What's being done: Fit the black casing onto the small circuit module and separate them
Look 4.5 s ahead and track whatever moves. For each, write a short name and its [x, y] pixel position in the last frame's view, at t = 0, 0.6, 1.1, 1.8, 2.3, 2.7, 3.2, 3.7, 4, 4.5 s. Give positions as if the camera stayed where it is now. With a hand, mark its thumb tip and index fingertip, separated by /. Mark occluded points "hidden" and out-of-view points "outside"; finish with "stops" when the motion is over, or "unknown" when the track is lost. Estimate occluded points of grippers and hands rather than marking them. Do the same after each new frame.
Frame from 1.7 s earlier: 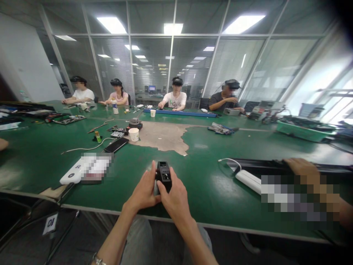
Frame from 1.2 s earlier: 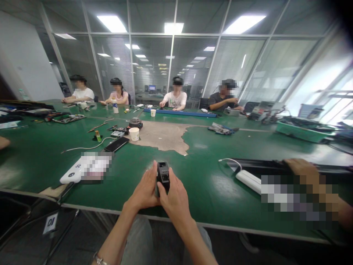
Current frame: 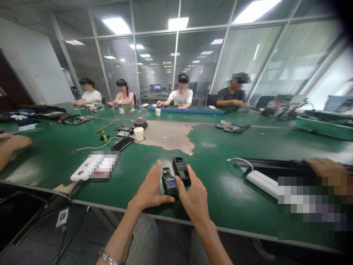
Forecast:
black plastic casing: [181, 172] [189, 179] [177, 173] [167, 179] [167, 180] [174, 170] [190, 178] [190, 177] [176, 174] [168, 181]
left hand: [173, 202]/[160, 163] [174, 200]/[160, 162] [173, 198]/[159, 162] [166, 196]/[159, 163] [165, 195]/[159, 164] [172, 200]/[159, 163] [173, 201]/[159, 162] [173, 201]/[159, 163] [173, 199]/[159, 162] [168, 197]/[159, 163]
right hand: [179, 177]/[188, 166] [186, 184]/[196, 172] [177, 179]/[181, 166] [166, 185]/[172, 172] [166, 187]/[173, 172] [174, 175]/[182, 163] [190, 182]/[198, 173] [189, 182]/[196, 171] [176, 181]/[181, 167] [170, 189]/[173, 174]

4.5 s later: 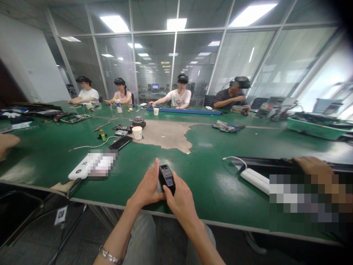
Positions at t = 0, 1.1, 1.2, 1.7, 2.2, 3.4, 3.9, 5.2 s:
black plastic casing: [167, 178] [189, 172] [192, 173] [192, 177] [173, 173] [168, 180] [179, 170] [175, 176]
left hand: [167, 194]/[158, 161] [172, 196]/[157, 160] [172, 197]/[157, 160] [173, 196]/[157, 160] [171, 196]/[156, 160] [168, 196]/[158, 161] [172, 201]/[159, 161] [171, 197]/[158, 161]
right hand: [169, 186]/[172, 171] [189, 176]/[196, 166] [192, 177]/[199, 167] [192, 181]/[196, 170] [175, 179]/[178, 166] [167, 188]/[173, 174] [178, 178]/[185, 164] [175, 180]/[182, 168]

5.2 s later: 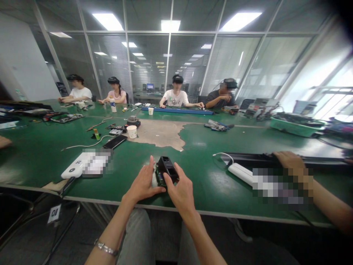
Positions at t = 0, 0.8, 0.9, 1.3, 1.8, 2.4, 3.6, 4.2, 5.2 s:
black plastic casing: [168, 170] [160, 174] [160, 174] [162, 171] [184, 171] [183, 172] [161, 172] [180, 168] [177, 167]
right hand: [168, 174]/[174, 163] [160, 182]/[166, 169] [158, 181]/[166, 168] [164, 172]/[170, 160] [187, 174]/[192, 165] [184, 176]/[188, 166] [159, 179]/[168, 165] [181, 172]/[187, 162] [180, 173]/[184, 163]

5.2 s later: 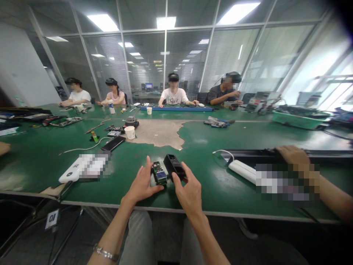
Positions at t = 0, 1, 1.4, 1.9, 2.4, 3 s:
black plastic casing: [174, 167] [158, 174] [159, 170] [180, 170] [181, 172] [159, 167]
small green circuit module: [159, 174] [155, 178] [154, 179] [159, 175] [159, 174] [153, 176]
right hand: [177, 174]/[182, 162] [158, 182]/[165, 168] [159, 173]/[167, 161] [181, 175]/[188, 165] [181, 176]/[189, 166] [159, 171]/[167, 159]

